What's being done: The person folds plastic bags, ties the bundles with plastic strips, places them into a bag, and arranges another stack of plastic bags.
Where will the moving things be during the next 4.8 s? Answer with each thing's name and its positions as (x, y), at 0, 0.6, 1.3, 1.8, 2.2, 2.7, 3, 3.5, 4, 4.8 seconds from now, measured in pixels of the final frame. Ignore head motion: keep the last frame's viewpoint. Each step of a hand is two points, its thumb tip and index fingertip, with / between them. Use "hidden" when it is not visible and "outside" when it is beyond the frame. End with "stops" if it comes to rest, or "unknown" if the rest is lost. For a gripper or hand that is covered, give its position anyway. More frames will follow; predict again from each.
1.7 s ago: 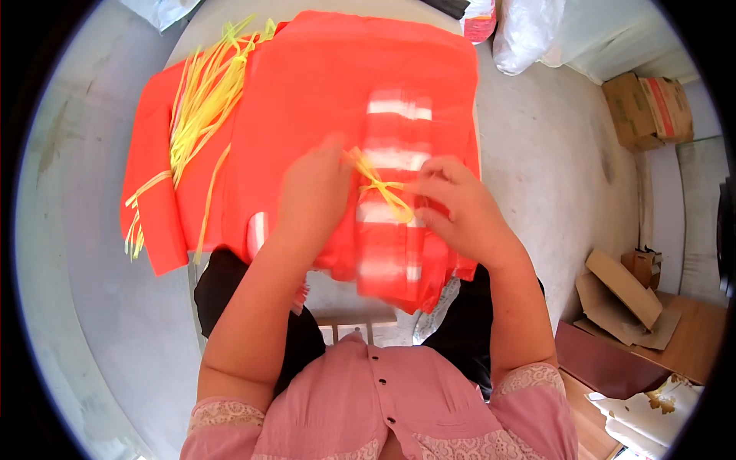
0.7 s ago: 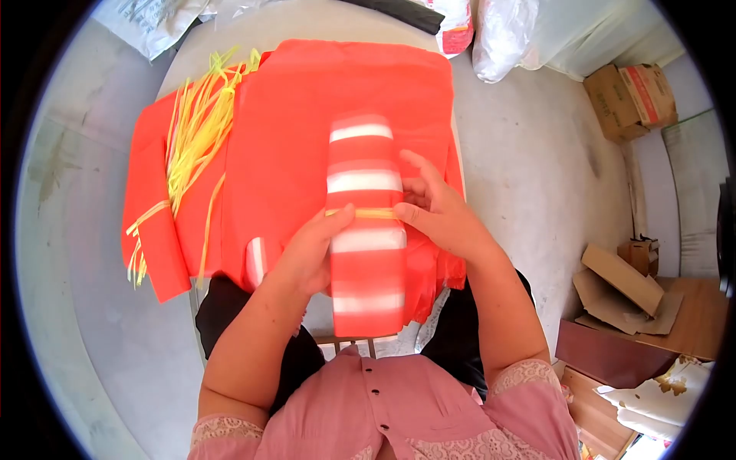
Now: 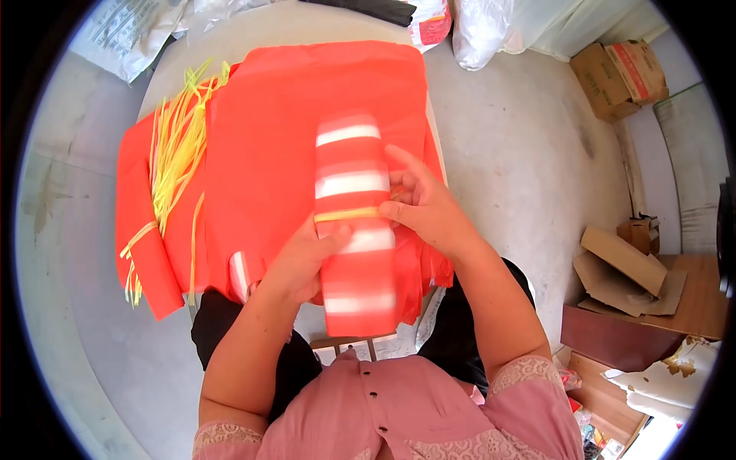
red and white striped bag bundle: (354, 221) (377, 211) (373, 223) (379, 213) (394, 230) (461, 337) (550, 339) (599, 392) (549, 352) (560, 332)
left hand: (353, 223)/(357, 204) (371, 254)/(369, 223) (376, 266)/(373, 243) (372, 265)/(370, 240) (372, 262)/(379, 242) (422, 345)/(418, 313) (471, 394)/(473, 373) (445, 352)/(452, 364) (446, 349)/(451, 363) (438, 352)/(448, 369)
right hand: (380, 206)/(386, 154) (394, 177)/(406, 135) (347, 202)/(348, 154) (368, 117)/(385, 92) (422, 220)/(426, 186) (431, 303)/(441, 247) (534, 323)/(546, 281) (513, 351)/(527, 330) (483, 333)/(496, 318) (484, 314)/(497, 299)

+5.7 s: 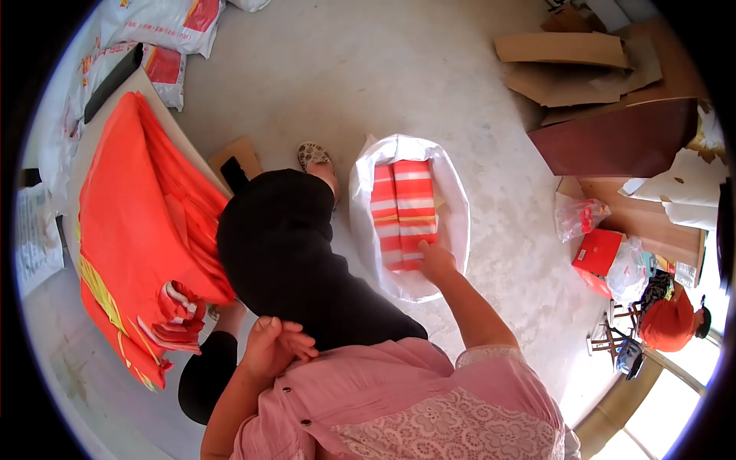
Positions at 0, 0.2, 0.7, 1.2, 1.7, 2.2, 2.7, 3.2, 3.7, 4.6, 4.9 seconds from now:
plain red tied bag bundle: (117, 337) (117, 337) (117, 337) (117, 337) (117, 337) (117, 337) (117, 337) (124, 347) (115, 352) (57, 358) (115, 291)
left hand: (267, 317)/(295, 328) (263, 317)/(288, 326) (263, 317)/(288, 325) (268, 315)/(294, 324) (276, 342)/(307, 328) (123, 333)/(111, 327) (159, 378)/(168, 373) (154, 373)/(157, 364) (140, 381)/(140, 378) unknown
right hand: (421, 260)/(422, 248) (420, 253)/(426, 242) (420, 251)/(429, 234) (415, 250)/(428, 237) (418, 244)/(425, 236) (366, 165)/(363, 145) (340, 155)/(342, 136) (362, 144)/(366, 130) (341, 159)/(339, 151) (164, 277)/(165, 247) (122, 300)/(117, 281)

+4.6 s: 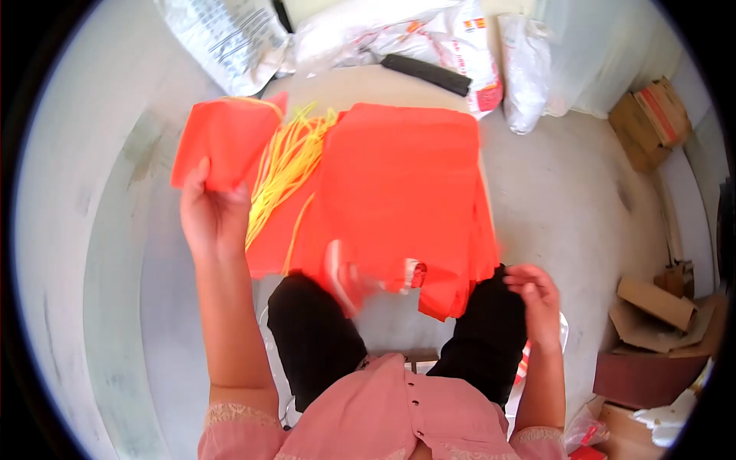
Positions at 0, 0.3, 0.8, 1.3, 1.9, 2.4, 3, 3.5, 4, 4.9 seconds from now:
plain red tied bag bundle: (228, 136) (507, 255) (569, 371) (531, 358) (519, 351) (521, 352) (529, 352) (533, 352) (546, 355) (546, 355)
left hand: (199, 162)/(208, 147) (468, 295)/(465, 250) (504, 379)/(504, 377) (498, 372)/(500, 376) stops
right hand: (524, 282)/(517, 265) (541, 275)/(501, 249) (556, 381)/(556, 365) (516, 370)/(518, 357) (501, 359)/(511, 352) (493, 375)/(506, 370) (502, 378)/(496, 372) (505, 377)/(510, 376) (485, 390)/(486, 386) (485, 405)/(482, 400)

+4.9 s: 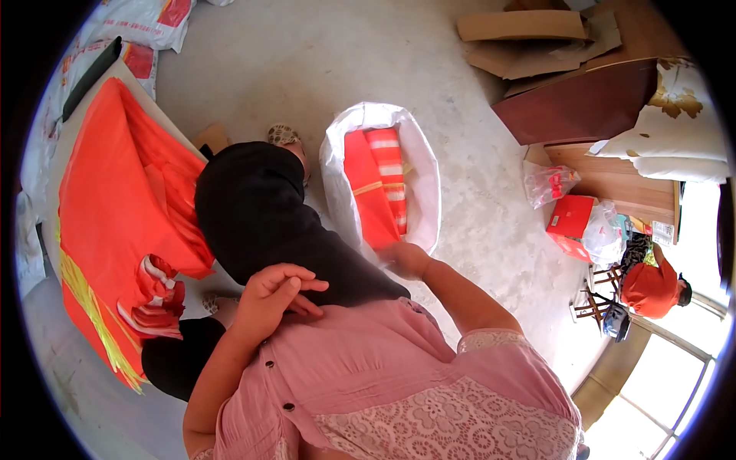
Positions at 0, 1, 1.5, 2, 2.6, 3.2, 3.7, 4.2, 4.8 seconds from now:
right hand: (388, 264)/(382, 262) (389, 264)/(384, 262) (366, 244)/(360, 244) (383, 231)/(389, 220) (381, 226)/(382, 222) (395, 206)/(398, 188) (400, 201)/(399, 179) (366, 239)/(362, 238) (354, 243)/(353, 248)

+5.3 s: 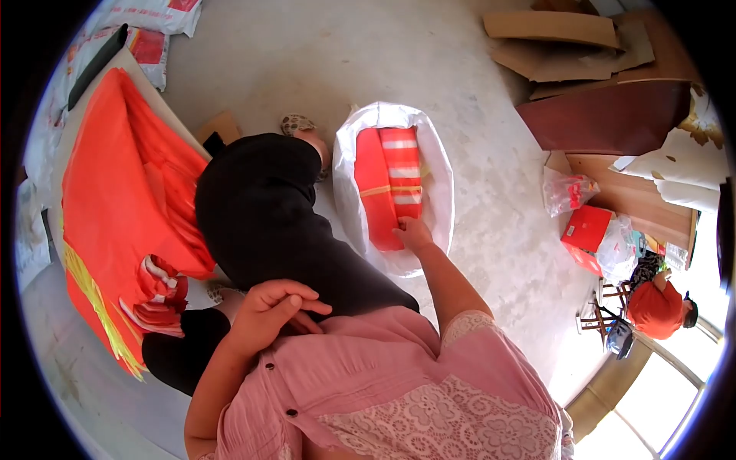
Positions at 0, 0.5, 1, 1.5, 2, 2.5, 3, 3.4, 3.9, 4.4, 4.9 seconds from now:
left hand: (296, 296)/(313, 295) (294, 295)/(310, 295) (293, 296)/(310, 294) (296, 296)/(313, 294) (295, 296)/(313, 293) (300, 294)/(319, 292) (302, 296)/(321, 290) (293, 332)/(310, 301) (114, 288)/(98, 270) (112, 276)/(94, 258) (108, 280)/(91, 265)
right hand: (397, 228)/(397, 223) (389, 227)/(391, 218) (399, 219)/(400, 216) (402, 200)/(403, 175) (402, 190)/(399, 161) (401, 158)/(398, 135) (408, 164)/(396, 145) (379, 168)/(365, 150) (139, 221)/(108, 205) (124, 215)/(106, 193) (122, 206)/(106, 185)

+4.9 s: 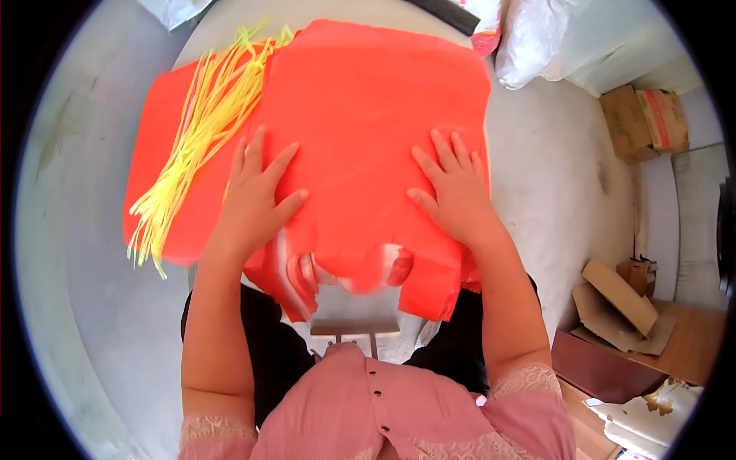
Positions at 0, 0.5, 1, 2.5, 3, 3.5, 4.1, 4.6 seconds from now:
stack of flat red plastic bags: (370, 147) (374, 150) (367, 148) (363, 142) (360, 140) (347, 135) (351, 138) (355, 143)
left hand: (296, 193)/(291, 147) (287, 178)/(268, 136) (291, 186)/(269, 143) (336, 219)/(333, 216) (234, 162)/(249, 153) (226, 165)/(242, 157) (247, 233)/(233, 186) (255, 228)/(269, 200)
right hand: (418, 187)/(423, 146) (461, 141)/(465, 124) (441, 150)/(449, 119) (375, 250)/(366, 205) (370, 207)/(365, 196) (382, 199)/(375, 184) (369, 235)/(363, 222) (323, 281)/(304, 239)

